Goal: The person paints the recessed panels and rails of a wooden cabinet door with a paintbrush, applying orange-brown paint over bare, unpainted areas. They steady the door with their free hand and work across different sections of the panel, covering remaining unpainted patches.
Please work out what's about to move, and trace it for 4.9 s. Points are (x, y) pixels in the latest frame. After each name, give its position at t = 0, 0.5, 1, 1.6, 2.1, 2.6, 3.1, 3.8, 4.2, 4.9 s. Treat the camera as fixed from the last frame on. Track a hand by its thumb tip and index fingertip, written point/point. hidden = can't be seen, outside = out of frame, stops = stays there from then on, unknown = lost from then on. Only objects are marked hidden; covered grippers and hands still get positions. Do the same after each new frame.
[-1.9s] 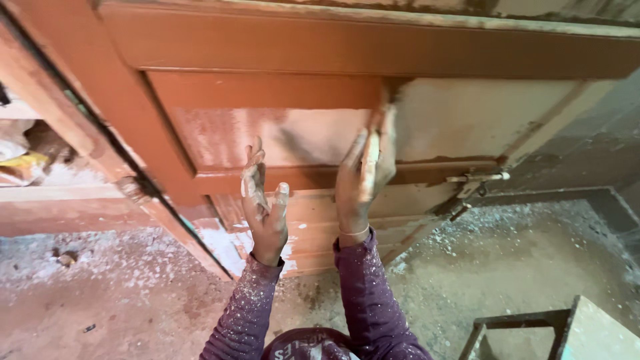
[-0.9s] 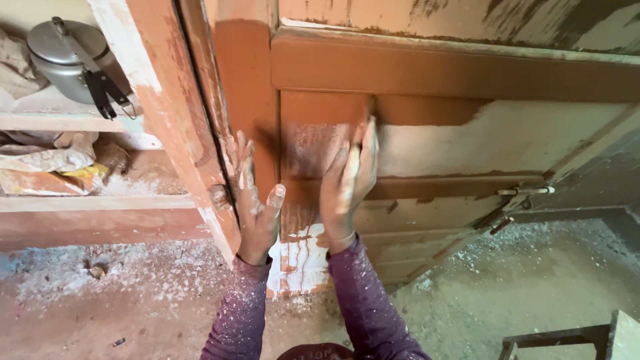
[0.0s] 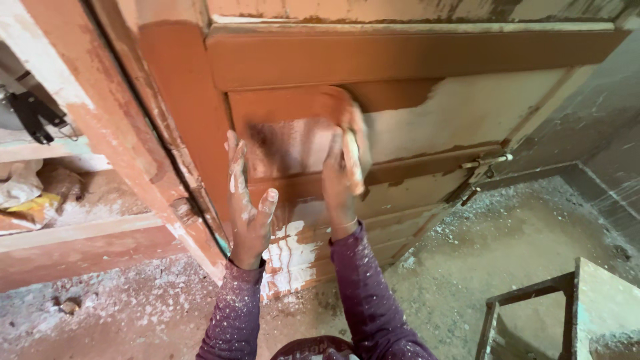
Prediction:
wooden-handled paintbrush: (348, 138) (398, 139) (441, 132) (421, 130) (367, 135) (294, 136) (281, 140) (357, 141) (396, 135) (392, 135)
left hand: (275, 189)/(240, 146) (316, 179)/(284, 142) (353, 179)/(317, 144) (362, 181)/(327, 146) (317, 189)/(281, 154) (247, 204)/(208, 168) (219, 213)/(192, 170) (284, 196)/(260, 155) (330, 185)/(303, 145) (378, 176)/(357, 145)
right hand: (337, 132)/(345, 118) (390, 126)/(401, 114) (432, 120)/(447, 102) (410, 126)/(418, 104) (360, 133)/(364, 109) (292, 139)/(291, 122) (268, 141)/(273, 114) (336, 132)/(343, 118) (385, 126)/(396, 112) (386, 131)/(392, 110)

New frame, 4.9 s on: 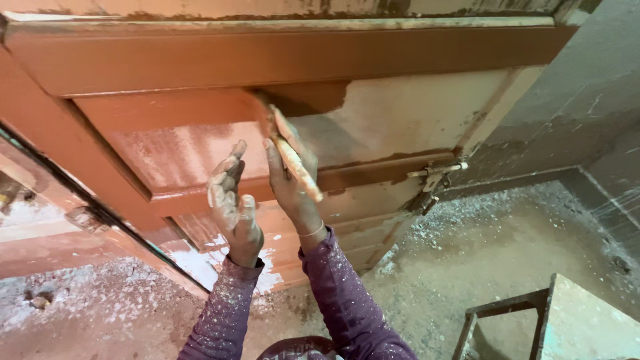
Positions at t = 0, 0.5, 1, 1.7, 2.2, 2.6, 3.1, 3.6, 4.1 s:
wooden-handled paintbrush: (283, 145) (276, 147) (112, 168) (102, 166) (252, 150) (244, 140) (264, 142) (330, 138) (209, 151)
left hand: (250, 193)/(233, 157) (232, 205)/(213, 175) (89, 239)/(73, 204) (57, 239)/(51, 206) (110, 230)/(97, 194) (180, 220)/(164, 184) (235, 207)/(219, 177) (249, 208)/(236, 182) (199, 210)/(187, 189)
right hand: (275, 140)/(281, 117) (265, 138)/(275, 112) (92, 164)/(91, 131) (83, 162)/(86, 144) (224, 143)/(232, 123) (227, 142)/(235, 117) (249, 137)/(261, 107) (313, 134)/(329, 111) (204, 150)/(208, 123)

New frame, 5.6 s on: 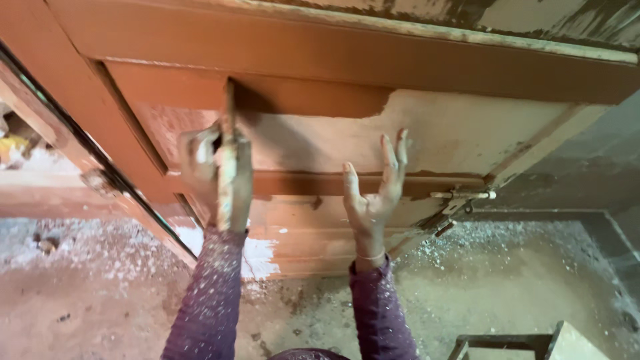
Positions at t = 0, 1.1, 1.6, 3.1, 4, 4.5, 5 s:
wooden-handled paintbrush: (228, 152) (198, 143) (232, 144) (188, 141) (115, 132) (117, 132) (205, 131)
left hand: (241, 134)/(225, 124) (218, 126)/(202, 122) (249, 136)/(231, 129) (205, 110)/(179, 115) (124, 98)/(107, 100) (143, 101)/(134, 90) (230, 116)/(212, 84)
right hand: (350, 165)/(384, 138) (342, 176)/(348, 161) (305, 162)/(321, 140) (380, 166)/(397, 133) (276, 165)/(273, 114) (281, 140)/(292, 88) (299, 143)/(313, 97)

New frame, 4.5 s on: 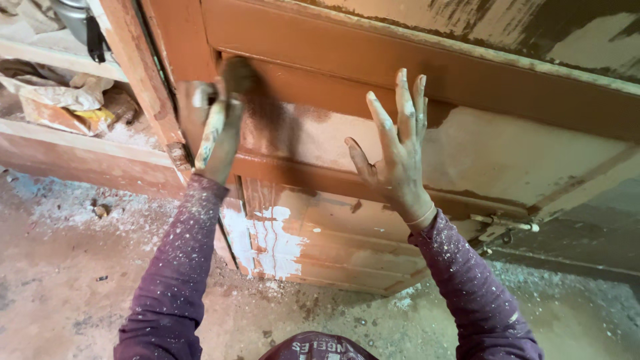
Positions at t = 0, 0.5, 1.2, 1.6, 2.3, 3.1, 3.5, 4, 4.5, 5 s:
wooden-handled paintbrush: (219, 113) (284, 123) (286, 125) (361, 142) (408, 152) (425, 160) (416, 151) (424, 145) (440, 152) (414, 150)
left hand: (244, 91)/(238, 82) (307, 113)/(296, 85) (315, 104)/(307, 83) (376, 122)/(363, 97) (424, 146)/(411, 137) (443, 154)/(432, 145) (427, 139)/(417, 130) (440, 143)/(429, 142) (451, 143)/(443, 136) (426, 144)/(417, 137)
right hand: (349, 139)/(371, 95) (364, 144)/(388, 105) (420, 159)/(451, 123) (442, 162)/(478, 126) (442, 167)/(474, 129) (467, 175)/(501, 142) (472, 175)/(507, 142) (470, 180)/(508, 146) (459, 182)/(494, 150) (478, 179)/(516, 155)

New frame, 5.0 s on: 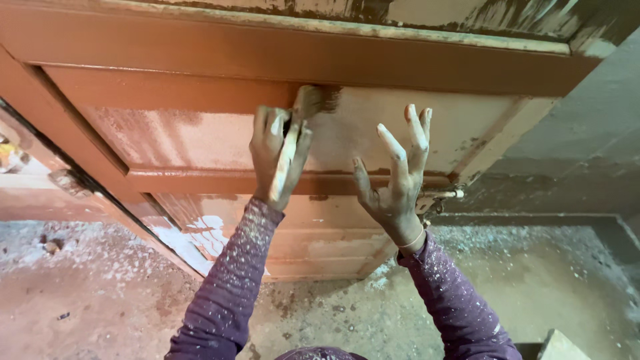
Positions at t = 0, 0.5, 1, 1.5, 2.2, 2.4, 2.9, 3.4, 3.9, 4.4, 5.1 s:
wooden-handled paintbrush: (293, 138) (341, 145) (308, 148) (314, 139) (316, 148) (297, 144) (339, 138) (322, 150) (304, 144) (284, 167) (335, 150)
left hand: (305, 129)/(292, 124) (357, 131)/(353, 117) (320, 138)/(306, 130) (329, 125)/(318, 124) (332, 136)/(320, 138) (307, 133)/(295, 128) (359, 132)/(345, 128) (332, 139)/(320, 130) (320, 130)/(309, 135) (307, 144)/(272, 130) (350, 130)/(338, 125)
right hand: (359, 158)/(381, 128) (421, 173)/(457, 150) (393, 170)/(425, 144) (455, 170)/(491, 145) (450, 179)/(481, 157) (445, 181)/(475, 157) (394, 158)/(417, 131) (373, 165)/(393, 132) (371, 160)/(391, 125) (437, 152)/(458, 126) (420, 164)/(437, 134)

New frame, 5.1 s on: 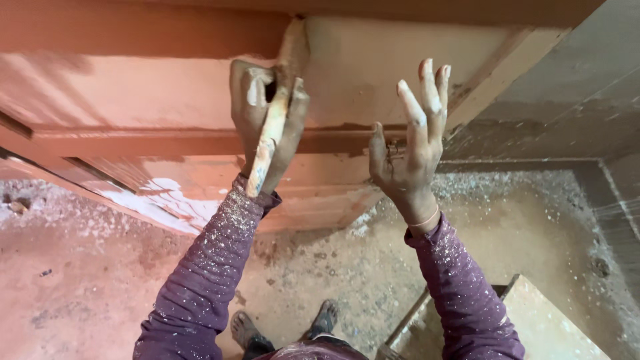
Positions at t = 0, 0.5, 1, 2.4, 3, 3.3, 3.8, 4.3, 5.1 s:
wooden-handled paintbrush: (278, 105) (297, 87) (231, 84) (298, 84) (291, 88) (267, 95) (279, 109) (220, 99) (31, 82)
left hand: (295, 78)/(279, 72) (297, 63)/(287, 61) (244, 67)/(222, 58) (321, 68)/(303, 70) (294, 62)/(291, 60) (271, 73)/(258, 66) (296, 82)/(276, 74) (238, 76)/(221, 77) (48, 42)/(14, 18)
right hand: (384, 121)/(403, 83) (363, 130)/(385, 86) (325, 119)/(338, 74) (377, 150)/(407, 115) (359, 157)/(383, 123) (337, 163)/(355, 129) (304, 182)/(315, 146) (337, 190)/(357, 157) (306, 185)/(314, 151)

